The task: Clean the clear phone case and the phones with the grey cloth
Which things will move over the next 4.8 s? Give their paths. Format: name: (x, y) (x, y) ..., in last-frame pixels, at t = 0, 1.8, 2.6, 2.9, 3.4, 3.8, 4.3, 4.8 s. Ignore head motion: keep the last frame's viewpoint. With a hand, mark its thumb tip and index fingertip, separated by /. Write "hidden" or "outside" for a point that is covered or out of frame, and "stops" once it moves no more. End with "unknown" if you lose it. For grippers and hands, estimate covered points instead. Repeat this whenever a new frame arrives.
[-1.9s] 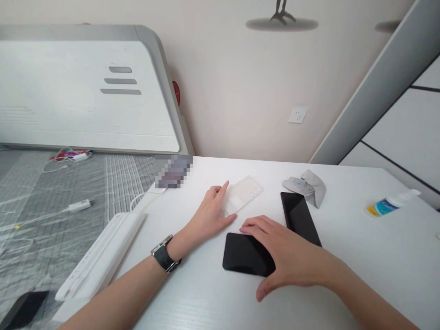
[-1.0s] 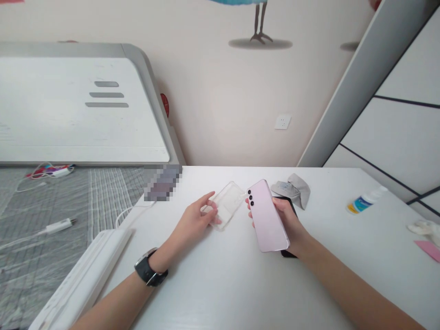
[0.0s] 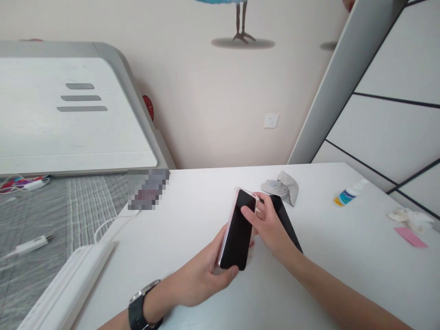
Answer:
pink-backed smartphone: (238, 230) (218, 208) (220, 232) (221, 236) (214, 238) (217, 234) stops
clear phone case: (236, 229) (218, 208) (220, 232) (221, 236) (214, 238) (214, 234) stops
black smartphone: (285, 223) (285, 223) (281, 227) (256, 234) (245, 236) (250, 220) stops
grey cleaning cloth: (282, 188) (282, 188) (282, 188) (282, 188) (282, 188) (280, 186) (295, 217) (303, 229)
left hand: (242, 266)/(245, 219) (218, 222)/(219, 209) (214, 221)/(212, 203) (214, 225)/(214, 206) (211, 222)/(211, 203) (231, 215)/(235, 202) (283, 224)/(282, 223) (286, 235)/(285, 237)
right hand: (242, 208)/(251, 196) (230, 232)/(239, 247) (274, 224)/(267, 214) (257, 246)/(246, 221) (252, 227)/(247, 214) (287, 197)/(288, 196) (300, 222)/(299, 224) (292, 185)/(294, 178)

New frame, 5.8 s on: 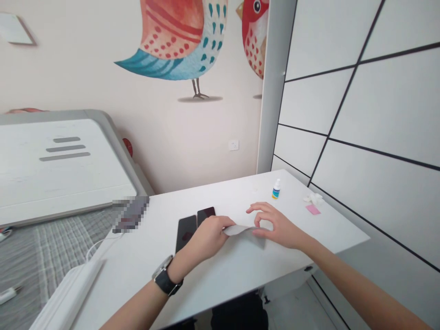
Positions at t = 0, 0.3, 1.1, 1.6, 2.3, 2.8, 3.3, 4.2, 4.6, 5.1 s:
black smartphone: (206, 217) (206, 217) (206, 217) (206, 217) (206, 217) (206, 217) (206, 217) (206, 217) (206, 217) (204, 227)
grey cleaning cloth: (240, 230) (238, 247) (241, 225) (239, 223) stops
small spray bottle: (276, 190) (276, 190) (276, 190) (276, 190) (268, 199) (261, 211) (256, 213) (272, 197) (279, 187) (276, 188)
left hand: (230, 231)/(238, 237) (233, 218)/(231, 231) (237, 244)/(236, 224) (233, 242)/(229, 215) (179, 212)/(181, 204) (187, 218)/(188, 207) (189, 220)/(189, 208) (190, 222)/(191, 210) (191, 223)/(192, 211) (204, 234)/(205, 216)
right hand: (253, 231)/(260, 232) (256, 217)/(259, 219) (253, 229)/(247, 218) (245, 223)/(243, 205) (266, 192)/(262, 191) (256, 201)/(249, 194) (249, 214)/(244, 210) (268, 193)/(268, 181) (274, 186)/(280, 177) (243, 211)/(243, 203)

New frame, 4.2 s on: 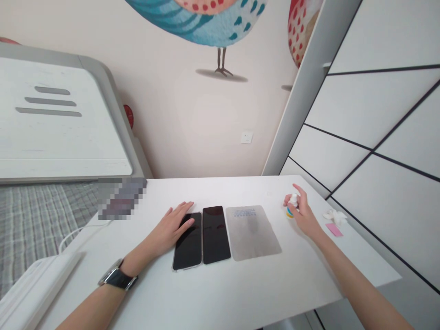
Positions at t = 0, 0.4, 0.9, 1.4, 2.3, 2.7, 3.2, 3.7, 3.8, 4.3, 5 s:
black smartphone: (215, 234) (215, 234) (216, 235) (220, 233) (226, 224) stops
grey cleaning cloth: (252, 231) (252, 231) (252, 230) (253, 199) (222, 222) (225, 215) (221, 217) (222, 213) (234, 201) (234, 206) (236, 197)
small spray bottle: (292, 206) (298, 196) stops
left hand: (193, 219)/(194, 204) (194, 221)/(195, 206) (209, 238)/(212, 216) (208, 244)/(224, 230) (221, 251)/(216, 214) (218, 249)/(209, 205) (216, 248)/(209, 205) (213, 248)/(209, 207) (215, 248)/(210, 207) (211, 248)/(210, 208) (212, 246)/(211, 208)
right hand: (289, 202)/(290, 188) (294, 194)/(302, 184) (257, 217)/(257, 207) (257, 191)/(263, 197) (223, 255)/(218, 221) (219, 276)/(210, 230) (220, 274)/(209, 232) (220, 262)/(210, 227) (223, 244)/(219, 214) (220, 251)/(216, 219) (223, 245)/(220, 215)

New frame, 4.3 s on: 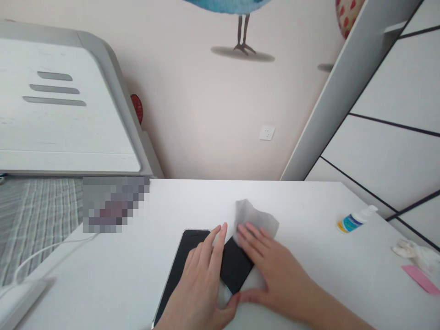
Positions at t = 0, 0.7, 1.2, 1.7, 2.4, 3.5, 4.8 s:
black smartphone: (244, 255) (246, 250) (246, 252) (248, 245) (247, 250) (250, 250) hidden
grey cleaning cloth: (256, 223) (259, 211) (258, 220) (238, 235) (248, 235) (249, 236) hidden
right hand: (237, 294)/(232, 241) (242, 285)/(237, 234) (242, 296)/(236, 236) outside/(220, 256) (237, 327)/(229, 247) (245, 300)/(229, 259) unknown

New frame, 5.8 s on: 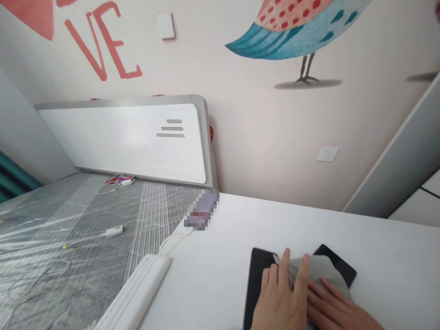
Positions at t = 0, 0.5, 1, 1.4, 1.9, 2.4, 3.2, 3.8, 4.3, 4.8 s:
black smartphone: (329, 275) (326, 281) (328, 269) (323, 281) (324, 285) (329, 276) (324, 281) (326, 282) (326, 281) (329, 276)
grey cleaning cloth: hidden (342, 251) (321, 277) (317, 272) (334, 257) (324, 281) (339, 252) (319, 266) (342, 250) (322, 282)
left hand: (310, 312)/(304, 256) (300, 315)/(301, 253) (298, 309)/(304, 253) (299, 308)/(304, 253) (305, 310)/(305, 252) (306, 313)/(306, 252) stops

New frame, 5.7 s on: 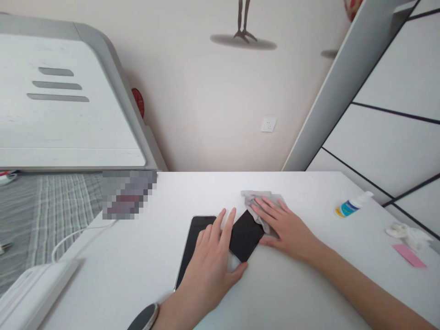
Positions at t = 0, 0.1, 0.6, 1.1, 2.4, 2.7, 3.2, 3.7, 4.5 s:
black smartphone: (250, 231) (249, 232) (249, 232) (244, 238) (251, 231) (248, 235) (247, 241) (255, 223) (249, 236)
grey cleaning cloth: (263, 206) (249, 222) (253, 222) (257, 224) (265, 208) (254, 214) (254, 222) (245, 228) (257, 212)
right hand: (249, 261)/(242, 216) (249, 280)/(237, 225) (251, 277)/(237, 227) (264, 281)/(244, 235) (249, 261)/(243, 217) (247, 264)/(238, 221) (247, 275)/(237, 224) (247, 287)/(232, 232) (249, 262)/(241, 219)

